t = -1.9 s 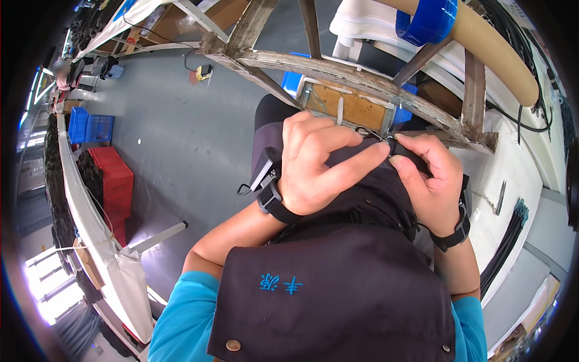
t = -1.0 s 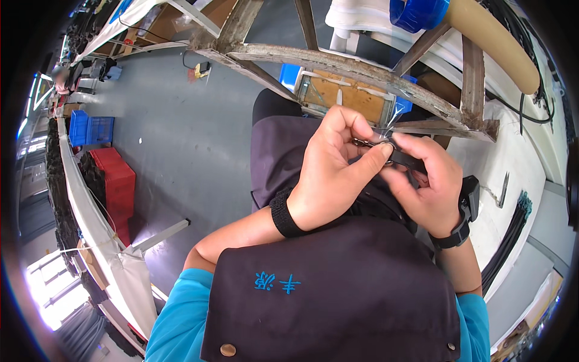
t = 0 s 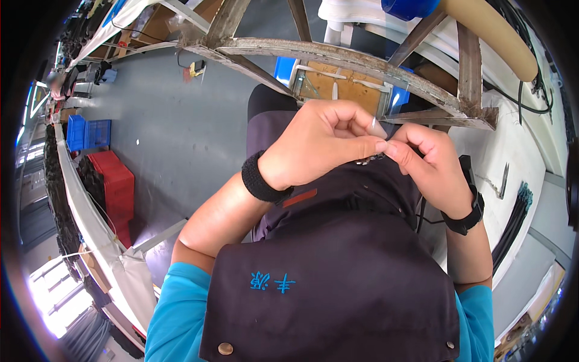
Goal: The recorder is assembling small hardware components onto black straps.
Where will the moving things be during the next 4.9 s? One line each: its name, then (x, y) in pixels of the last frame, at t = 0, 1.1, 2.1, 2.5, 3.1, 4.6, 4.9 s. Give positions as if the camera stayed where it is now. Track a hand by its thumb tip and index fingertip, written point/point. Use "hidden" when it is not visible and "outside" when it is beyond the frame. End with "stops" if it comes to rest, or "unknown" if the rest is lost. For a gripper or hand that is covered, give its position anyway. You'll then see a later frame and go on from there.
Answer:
black strap with metal clasp: (378, 157) (392, 162) (392, 159) (385, 157) (393, 168) (371, 167) (394, 179)
left hand: (376, 143)/(379, 135) (384, 127)/(385, 133) (374, 133)/(379, 136) (374, 145)/(377, 145) (379, 161)/(377, 163) (338, 145)/(342, 129) (360, 155)/(366, 135)
right hand: (388, 148)/(396, 156) (387, 170)/(396, 156) (389, 167)/(398, 148) (397, 158)/(402, 159) (388, 172)/(394, 152) (438, 169)/(440, 160) (504, 180)/(514, 179)

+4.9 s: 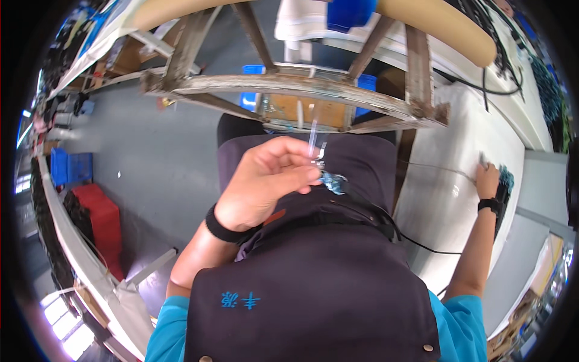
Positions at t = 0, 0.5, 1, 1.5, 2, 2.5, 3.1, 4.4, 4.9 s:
black strap with metal clasp: (348, 190) (347, 193) (346, 203) (347, 202) (340, 197) (340, 190) (342, 192) (513, 285) (539, 260)
metal thread snips: (482, 163) (396, 174) (324, 166) (328, 163) (421, 157) (472, 150) (482, 172) stops
left hand: (312, 173)/(315, 152) (312, 176)/(317, 159) (316, 183)/(323, 167) (312, 183)/(320, 168) (304, 178)/(308, 163) (307, 176)/(312, 161) (312, 175)/(318, 175) (293, 162)/(297, 152) (308, 159)/(313, 151)
right hand: (480, 167)/(490, 164) (412, 176)/(403, 169) (341, 161)/(340, 166) (340, 161)/(343, 169) (425, 152)/(416, 155) (465, 146)/(469, 139) (332, 195)/(340, 186) unknown

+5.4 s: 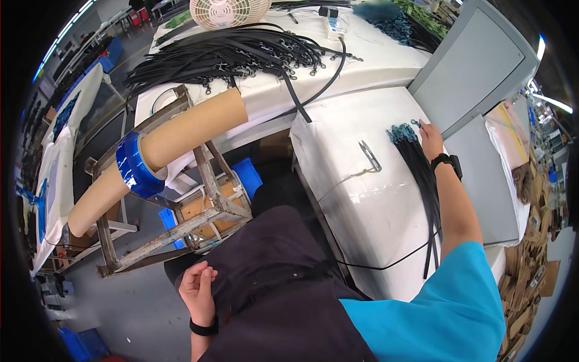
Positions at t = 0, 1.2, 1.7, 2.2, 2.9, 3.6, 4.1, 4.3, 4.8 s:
black strap with metal clasp: hidden hidden (263, 53) outside (197, 279) (192, 287) (196, 280) (198, 284) (194, 284)
left hand: (207, 270)/(205, 264) (219, 272)/(218, 266) (206, 276)/(205, 271) (202, 274)/(200, 269) (174, 287)/(179, 266) (201, 294)/(194, 291) (185, 298)/(153, 277) (182, 297)/(149, 275) (188, 289)/(176, 290)
right hand: (422, 131)/(420, 123) (288, 78)/(286, 75) (263, 63)/(265, 54) outside (209, 286)/(202, 276) (200, 300)/(192, 290) (204, 293)/(201, 291) stops

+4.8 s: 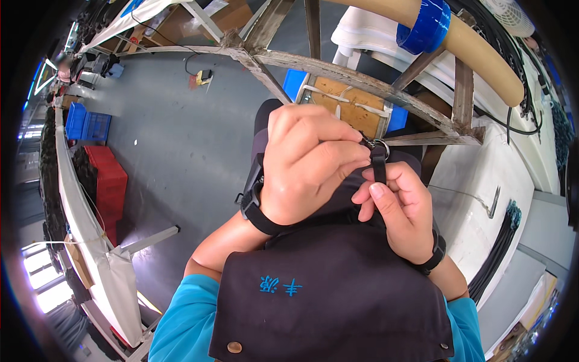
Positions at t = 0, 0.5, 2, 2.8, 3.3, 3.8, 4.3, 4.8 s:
black strap with metal clasp: (378, 165) (395, 165) (379, 189) (373, 182) (382, 181) (383, 183) (383, 184) (394, 188)
left hand: (355, 160)/(357, 152) (373, 194)/(373, 187) (371, 173)/(375, 175) (361, 153)/(377, 171) (372, 165)/(373, 179) (366, 152)/(375, 172) (370, 158)/(376, 176) (374, 163)/(380, 176)
right hand: (377, 186)/(368, 180) (399, 172)/(383, 166) (393, 190)/(378, 196) (412, 174)/(409, 157) (372, 193)/(382, 163) (389, 187)/(390, 163) (372, 195)/(380, 167) (386, 194)/(395, 178)

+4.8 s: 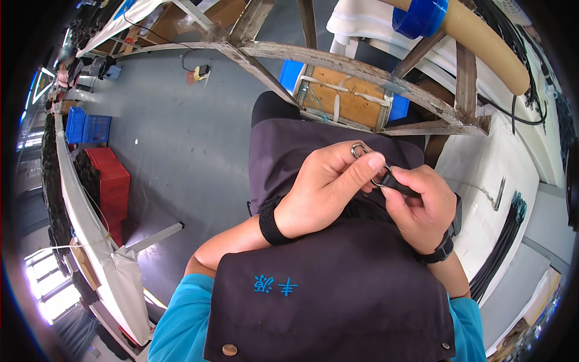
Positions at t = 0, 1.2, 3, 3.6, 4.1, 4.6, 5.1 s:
black strap with metal clasp: (394, 183) (399, 155) (398, 170) (404, 159) (410, 166) (412, 161) (408, 159)
left hand: (372, 157)/(379, 170) (371, 178)/(369, 160) (397, 140)/(393, 140) (391, 150)/(391, 143) (394, 140)/(394, 142) (398, 138)/(400, 138) (387, 144)/(389, 136)
right hand: (386, 188)/(396, 172) (397, 165)/(400, 145) (392, 182)/(402, 165) (413, 150)/(408, 159) (395, 173)/(408, 151) (408, 165)/(412, 162) (395, 173)/(411, 138)

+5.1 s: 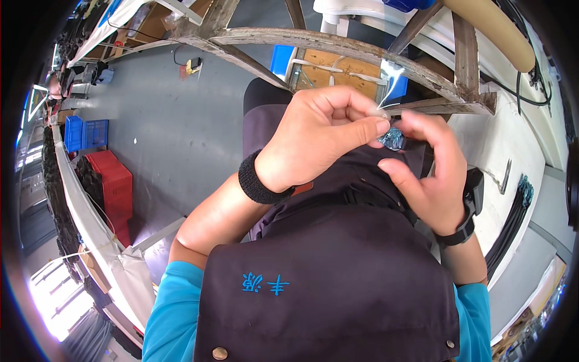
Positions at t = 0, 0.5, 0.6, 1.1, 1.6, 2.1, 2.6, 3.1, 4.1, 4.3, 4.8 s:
black strap with metal clasp: (403, 142) (404, 145) (397, 136) (404, 143) (391, 136) (388, 143) (395, 147) (395, 149) (399, 152) (397, 153) (398, 176)
metal thread snips: (506, 176) (506, 176) (506, 176) (506, 176) (506, 176) (506, 176) (510, 167) (415, 150) (508, 168) (510, 169) (526, 180)
left hand: (378, 127)/(380, 117) (384, 106)/(391, 109) (384, 108)/(390, 111) (375, 124)/(380, 108) (370, 151)/(375, 115) (341, 127)/(342, 120) (355, 135)/(358, 121) (361, 141)/(362, 127) (341, 138)/(343, 124) (344, 143)/(346, 128) (372, 166)/(373, 142)
right hand: (388, 158)/(404, 119) (397, 149)/(405, 141) (401, 142)/(409, 145) (389, 155)/(404, 122) (399, 131)/(404, 145) (423, 152)/(427, 136) (506, 173)/(508, 173) (431, 149)/(415, 153) (506, 170)/(508, 171) (503, 162)/(511, 159) (376, 176)/(387, 151)

